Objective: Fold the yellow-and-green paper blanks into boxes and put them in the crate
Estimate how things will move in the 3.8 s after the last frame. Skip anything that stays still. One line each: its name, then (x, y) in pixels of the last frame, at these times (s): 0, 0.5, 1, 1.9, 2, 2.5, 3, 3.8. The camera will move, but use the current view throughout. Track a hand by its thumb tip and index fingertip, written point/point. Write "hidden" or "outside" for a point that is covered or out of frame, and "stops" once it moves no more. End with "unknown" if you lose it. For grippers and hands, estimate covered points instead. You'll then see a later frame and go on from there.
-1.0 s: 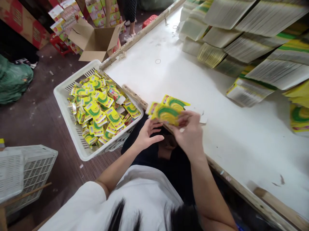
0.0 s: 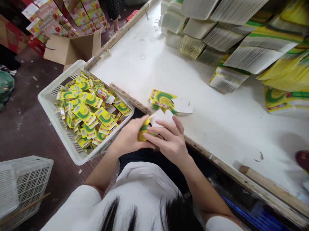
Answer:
yellow-and-green paper box: (152, 124) (152, 133) (147, 129) hidden hidden hidden hidden hidden
yellow-and-green paper box: (167, 101) (167, 101) (167, 101) (165, 101) (162, 107) (139, 121) (133, 126) (156, 132)
left hand: (152, 145)/(148, 117) (153, 140)/(152, 127) (145, 136)/(145, 124) (145, 127)/(139, 114) (153, 130)/(147, 115) (136, 122)/(143, 117) (128, 124)/(130, 123) (158, 144)/(155, 121)
right hand: (154, 136)/(144, 137) (155, 128)/(152, 112) (152, 136)/(145, 127) (172, 111)/(173, 103) (168, 117)/(171, 110) (145, 135)/(150, 126) (137, 140)/(137, 139) (156, 127)/(155, 115)

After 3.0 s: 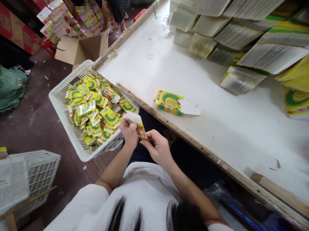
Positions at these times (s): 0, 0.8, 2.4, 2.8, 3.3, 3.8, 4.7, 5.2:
yellow-and-green paper box: (138, 126) (161, 133) (80, 93) hidden hidden hidden hidden hidden
yellow-and-green paper box: (173, 102) (173, 102) (170, 99) (144, 122) (141, 119) (143, 125) (164, 118) (167, 138)
left hand: (133, 123)/(135, 122) (163, 145)/(160, 121) (110, 105)/(89, 94) (149, 125)/(151, 114) (130, 121)/(151, 116) unknown
right hand: (142, 140)/(142, 139) (161, 127)/(160, 115) (176, 108)/(176, 102) (149, 132)/(159, 120) (143, 137)/(151, 125) (151, 136)/(159, 122) (176, 128)/(167, 126) (163, 132)/(159, 117)

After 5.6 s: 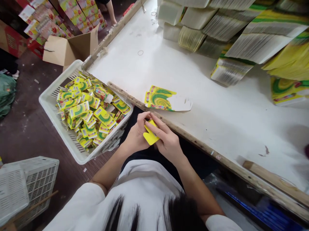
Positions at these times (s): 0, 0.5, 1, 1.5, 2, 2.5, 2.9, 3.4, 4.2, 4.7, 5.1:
yellow-and-green paper box: (165, 98) (165, 98) (162, 97) (146, 116) (138, 123) (134, 119) (145, 128) (141, 121) (154, 127) (155, 127) (152, 125)
left hand: (154, 135)/(151, 115) (155, 135)/(151, 120) (108, 108)/(78, 95) (145, 120)/(145, 107) (141, 122)/(152, 114) (128, 115)/(151, 107) (145, 135)/(157, 125) (137, 123)/(152, 117) (158, 140)/(152, 118) (158, 137)/(156, 121) (151, 132)/(150, 119)
right hand: (153, 134)/(147, 122) (154, 135)/(149, 128) (166, 106)/(167, 97) (154, 123)/(162, 114) (145, 130)/(155, 122) (140, 138)/(148, 120) (146, 135)/(155, 133) (142, 137)/(151, 127) (161, 134)/(182, 112) (152, 134)/(151, 113) (155, 132)/(149, 124)

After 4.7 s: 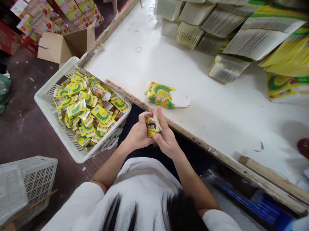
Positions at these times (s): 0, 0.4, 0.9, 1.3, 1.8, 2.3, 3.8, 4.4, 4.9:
yellow-and-green paper box: (153, 124) (149, 123) (125, 106) (76, 83) stops
yellow-and-green paper box: (164, 93) (164, 93) (164, 93) (161, 92) (139, 117) (145, 125) (142, 114) (155, 121) (158, 132)
left hand: (156, 135)/(154, 118) (149, 130)/(148, 116) (129, 115)/(116, 99) (138, 119)/(131, 107) (135, 113)/(142, 101) (143, 129)/(149, 115) (139, 121)/(144, 112) (153, 138)/(149, 113) (155, 142)/(157, 129)
right hand: (150, 131)/(149, 111) (154, 130)/(147, 121) (151, 121)/(159, 100) (167, 103)/(169, 93) (146, 130)/(155, 119) (147, 128)/(154, 127) (148, 127)/(149, 119) (156, 134)/(147, 133) (155, 131)/(146, 114)

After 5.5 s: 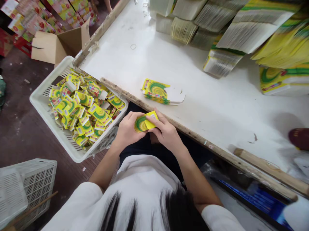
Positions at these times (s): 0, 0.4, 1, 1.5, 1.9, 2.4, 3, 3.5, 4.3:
yellow-and-green paper box: (146, 122) (145, 122) (60, 97) hidden hidden hidden hidden hidden hidden
yellow-and-green paper box: (160, 90) (160, 90) (160, 90) (160, 90) (157, 86) (134, 111) (124, 115) (131, 113) (152, 128)
left hand: (147, 130)/(145, 116) (146, 130)/(143, 114) (79, 101)/(54, 96) (116, 108)/(103, 95) (137, 120)/(135, 111) (134, 109)/(140, 100) (116, 112)/(130, 112) (115, 104)/(128, 108) (153, 135)/(154, 114)
right hand: (151, 128)/(146, 117) (147, 128)/(145, 121) (155, 119)/(149, 116) (156, 110)/(155, 103) (163, 99)/(165, 94) (142, 124)/(148, 123) (134, 130)/(139, 121) (143, 122)/(140, 124) (150, 125)/(146, 110)

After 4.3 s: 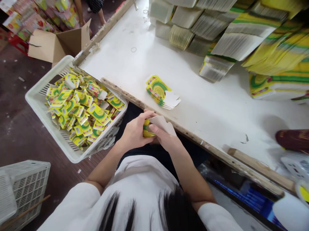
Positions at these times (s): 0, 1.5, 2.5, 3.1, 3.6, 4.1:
yellow-and-green paper box: (152, 127) (147, 120) (120, 108) hidden hidden hidden
yellow-and-green paper box: (161, 90) (161, 90) (161, 90) (157, 91) (153, 91) (119, 108)
left hand: (152, 135)/(154, 114) (148, 128)/(145, 115) (125, 116)/(117, 104) (104, 105)/(79, 92) (141, 120)/(138, 109) (119, 105)/(133, 101)
right hand: (150, 124)/(146, 109) (150, 125)/(144, 120) (161, 99)/(162, 90) (164, 99)/(163, 92) (163, 100)/(166, 93) (133, 134)/(137, 118)

